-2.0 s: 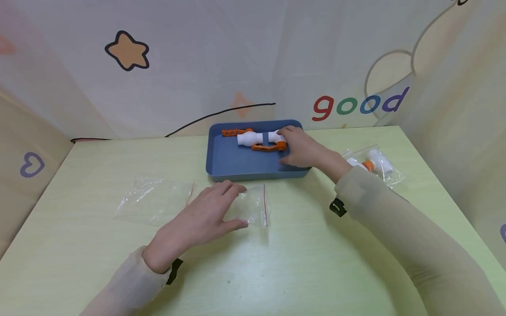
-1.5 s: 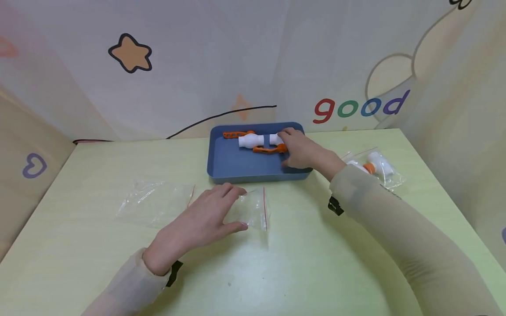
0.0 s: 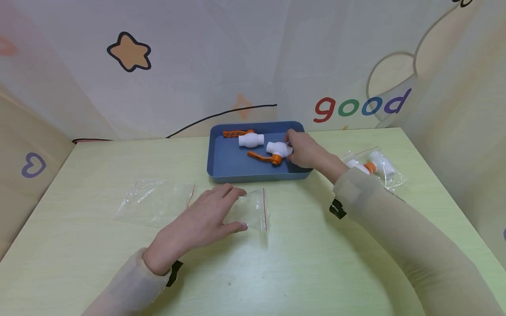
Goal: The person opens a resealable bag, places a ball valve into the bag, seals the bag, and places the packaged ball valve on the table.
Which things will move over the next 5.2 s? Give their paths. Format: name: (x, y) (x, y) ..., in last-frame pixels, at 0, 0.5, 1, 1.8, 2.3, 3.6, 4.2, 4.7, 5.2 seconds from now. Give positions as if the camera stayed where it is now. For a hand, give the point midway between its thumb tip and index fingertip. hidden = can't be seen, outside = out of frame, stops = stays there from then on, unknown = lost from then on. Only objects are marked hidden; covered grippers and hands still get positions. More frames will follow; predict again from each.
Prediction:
white ball valve with orange handle: (277, 152) (276, 146) (278, 142) (284, 146) (287, 153) (277, 172) (272, 177) stops
clear resealable bag: (245, 210) (244, 209) (243, 208) (240, 201) (237, 194) stops
left hand: (250, 207) (249, 207) (248, 206) (244, 198) (239, 192) (241, 189) stops
right hand: (286, 151) (285, 146) (286, 140) (294, 143) (298, 150) (289, 166) (284, 170) stops

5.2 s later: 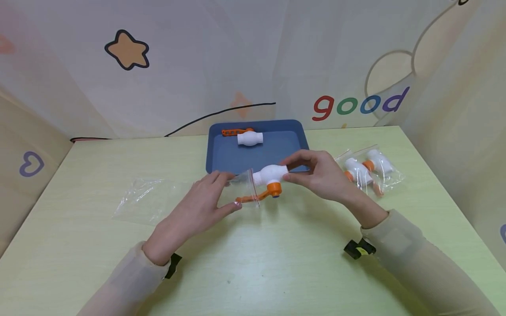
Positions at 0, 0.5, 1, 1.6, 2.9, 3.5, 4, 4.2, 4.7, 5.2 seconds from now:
white ball valve with orange handle: (271, 178) (269, 179) (265, 181) (262, 182) (252, 191) (247, 185) (247, 176) (248, 176) (250, 175) (255, 178)
clear resealable bag: (238, 190) (239, 191) (241, 192) (244, 192) (249, 192) (247, 186) (247, 177) (248, 177) (251, 175) (258, 180)
left hand: (242, 190) (244, 190) (249, 190) (252, 191) (260, 194) (255, 187) (254, 179) (255, 178) (258, 175) (256, 168)
right hand: (283, 171) (280, 172) (277, 174) (274, 175) (264, 182) (274, 170) (271, 182) (271, 181) (272, 175) (279, 167)

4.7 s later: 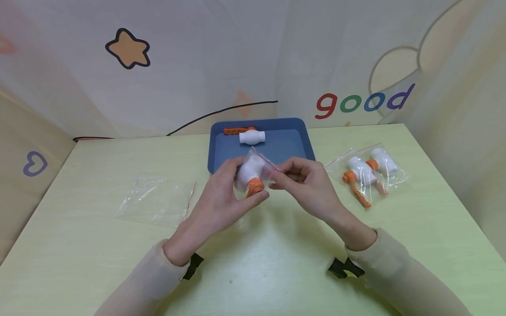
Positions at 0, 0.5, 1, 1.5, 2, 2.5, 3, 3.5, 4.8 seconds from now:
white ball valve with orange handle: (251, 175) (257, 178) (257, 185) (259, 185) (255, 186) (260, 189) (253, 191) (258, 194) (259, 202)
clear resealable bag: (253, 175) (260, 180) (260, 187) (263, 186) (259, 188) (264, 190) (256, 192) (261, 195) (261, 203)
left hand: (260, 175) (258, 168) (245, 162) (246, 165) (241, 164) (248, 167) (245, 166) (252, 170) (260, 181)
right hand: (275, 175) (281, 167) (282, 166) (286, 165) (284, 164) (286, 165) (279, 170) (280, 172) (274, 181)

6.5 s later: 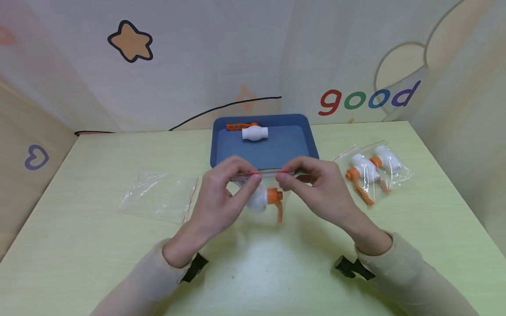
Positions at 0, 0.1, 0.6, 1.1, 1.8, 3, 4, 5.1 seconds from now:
white ball valve with orange handle: (261, 196) (262, 195) (271, 192) (268, 195) (265, 186) (278, 189) (316, 188) (330, 189)
clear resealable bag: (263, 197) (265, 196) (275, 193) (272, 195) (271, 183) (278, 184) (316, 186) (330, 186)
left hand: (262, 178) (262, 177) (260, 180) (256, 179) (251, 170) (262, 177) (268, 185) (268, 187)
right hand: (280, 177) (281, 176) (289, 170) (287, 167) (282, 171) (277, 186) (316, 190) (328, 187)

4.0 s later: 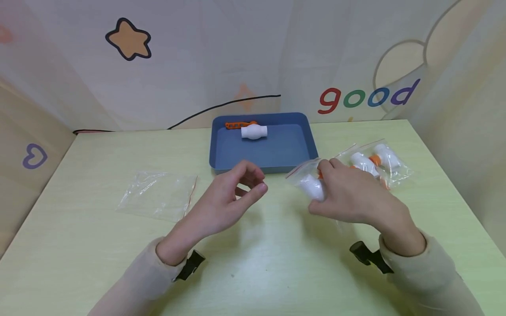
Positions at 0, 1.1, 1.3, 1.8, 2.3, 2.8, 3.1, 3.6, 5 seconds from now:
white ball valve with orange handle: (315, 187) (329, 188) (329, 183) (330, 173) (336, 165) (339, 162) stops
clear resealable bag: (315, 184) (329, 185) (329, 181) (331, 174) (337, 166) (341, 165) (340, 164) (346, 167) (346, 167)
bagged white and orange ball valve: (363, 166) (363, 166) (363, 166) (368, 162) (373, 157) stops
bagged white and orange ball valve: (386, 157) (386, 157) (386, 157) (389, 156) (396, 153) (400, 151) stops
left hand: (267, 183) (268, 186) (268, 187) (269, 189) (271, 202) (263, 203) (257, 201) (246, 199) (189, 190)
right hand: (315, 189) (327, 186) (327, 183) (327, 173) (331, 165) (334, 159) (333, 158) (325, 153) (306, 167)

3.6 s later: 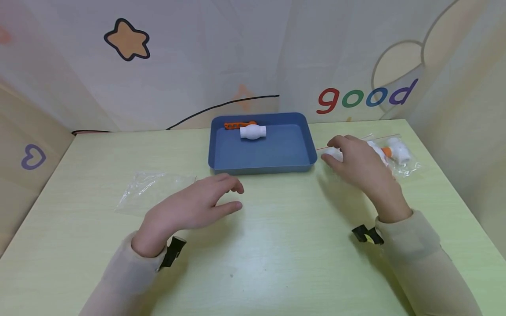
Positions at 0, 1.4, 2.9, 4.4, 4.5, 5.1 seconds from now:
clear resealable bag: (157, 193) (157, 193) (170, 198) (201, 204) (205, 206) (227, 210)
left hand: (245, 198) (188, 190) (191, 187) (217, 181) (222, 182) (240, 185)
right hand: (323, 153) (305, 167) (304, 170) (269, 198) (267, 201) (257, 208)

